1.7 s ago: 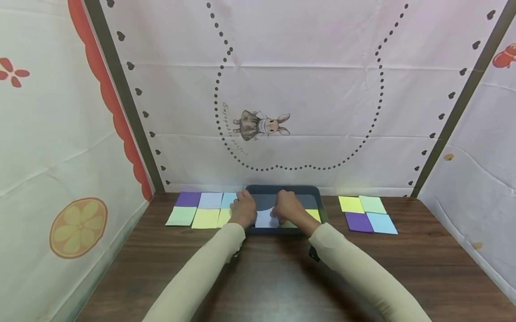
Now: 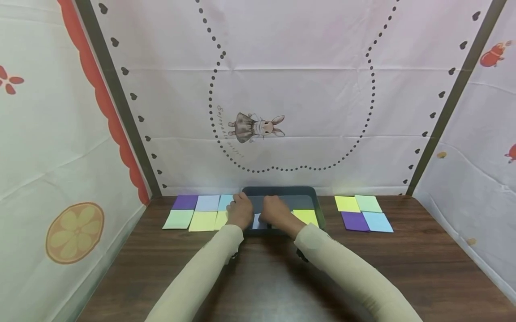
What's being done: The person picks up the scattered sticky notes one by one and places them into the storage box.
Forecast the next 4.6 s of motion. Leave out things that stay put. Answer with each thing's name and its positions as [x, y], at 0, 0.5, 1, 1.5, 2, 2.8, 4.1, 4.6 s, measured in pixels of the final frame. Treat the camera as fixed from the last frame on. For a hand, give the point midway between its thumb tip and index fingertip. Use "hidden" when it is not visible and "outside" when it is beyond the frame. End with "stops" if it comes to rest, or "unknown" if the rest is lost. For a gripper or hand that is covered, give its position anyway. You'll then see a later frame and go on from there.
right hand: [254, 218] [270, 208] [293, 195] [306, 197] [326, 203] [342, 216] [337, 226] [335, 223]

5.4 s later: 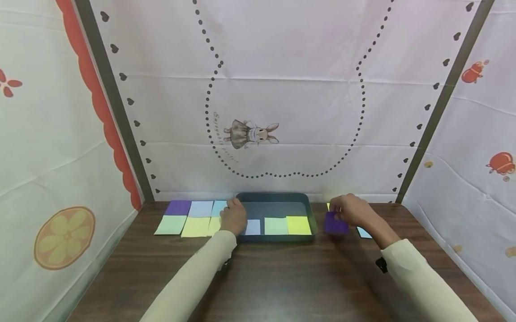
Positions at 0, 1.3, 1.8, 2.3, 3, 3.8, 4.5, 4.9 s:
purple sticky note: [336, 223] [302, 201] [298, 204] [294, 204] [294, 209] stops
right hand: [323, 215] [294, 199] [287, 202] [284, 200] [283, 213] [287, 209] [319, 202] [322, 205]

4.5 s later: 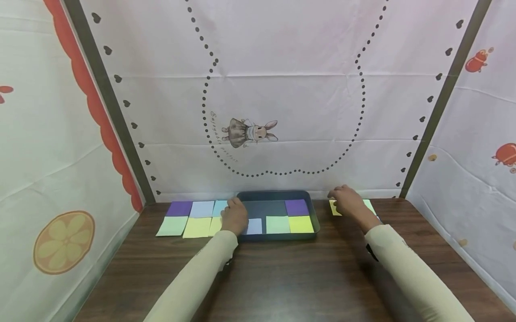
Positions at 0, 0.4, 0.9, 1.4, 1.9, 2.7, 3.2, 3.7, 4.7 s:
bright yellow sticky note: [340, 207] [340, 207] [340, 208] [341, 210] [341, 211] [341, 211] [340, 212] [327, 202] [282, 200]
right hand: [321, 200] [324, 202] [325, 204] [325, 207] [325, 207] [324, 204] [324, 203] [315, 193] [268, 197]

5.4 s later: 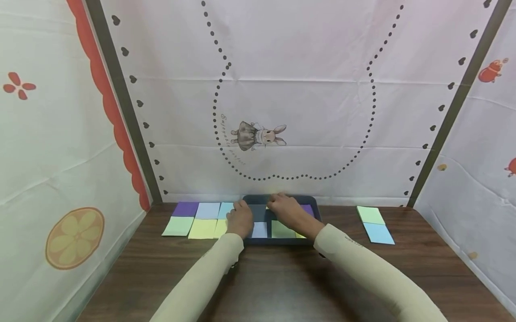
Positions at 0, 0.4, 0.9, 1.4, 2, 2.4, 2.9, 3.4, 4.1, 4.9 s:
right hand: [260, 208] [262, 214] [262, 216] [265, 216] [269, 217] [274, 214] [290, 201] [322, 195] [353, 218] [353, 218]

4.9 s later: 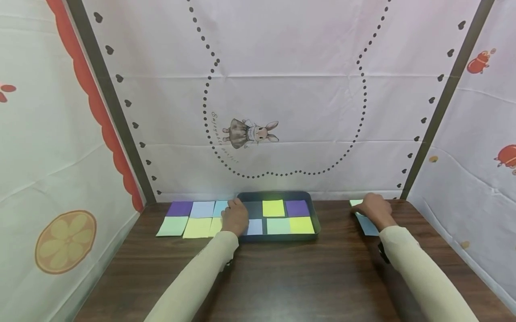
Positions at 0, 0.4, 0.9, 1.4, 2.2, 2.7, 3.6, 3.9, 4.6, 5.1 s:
pale green sticky note: [360, 206] [357, 204] [347, 192] [314, 186] [267, 200] [255, 207] stops
right hand: [347, 212] [346, 209] [335, 199] [306, 196] [259, 204] [249, 212] [239, 214] [237, 214] [260, 205] [332, 201]

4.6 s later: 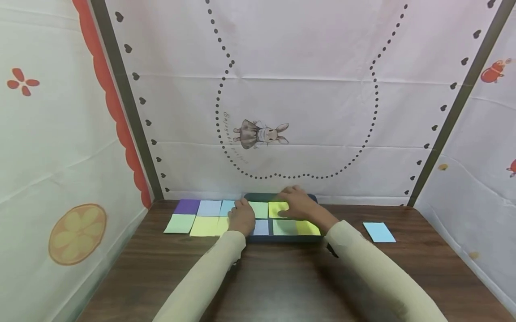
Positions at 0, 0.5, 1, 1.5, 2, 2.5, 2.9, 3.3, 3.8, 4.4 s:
light blue sticky note: [379, 233] [379, 233] [379, 233] [376, 230] [374, 231] [355, 210] [315, 209] [305, 221] stops
right hand: [267, 206] [339, 204] [363, 231] [363, 231] [361, 227] [340, 208] [301, 210] [292, 224] [301, 201] [308, 208]

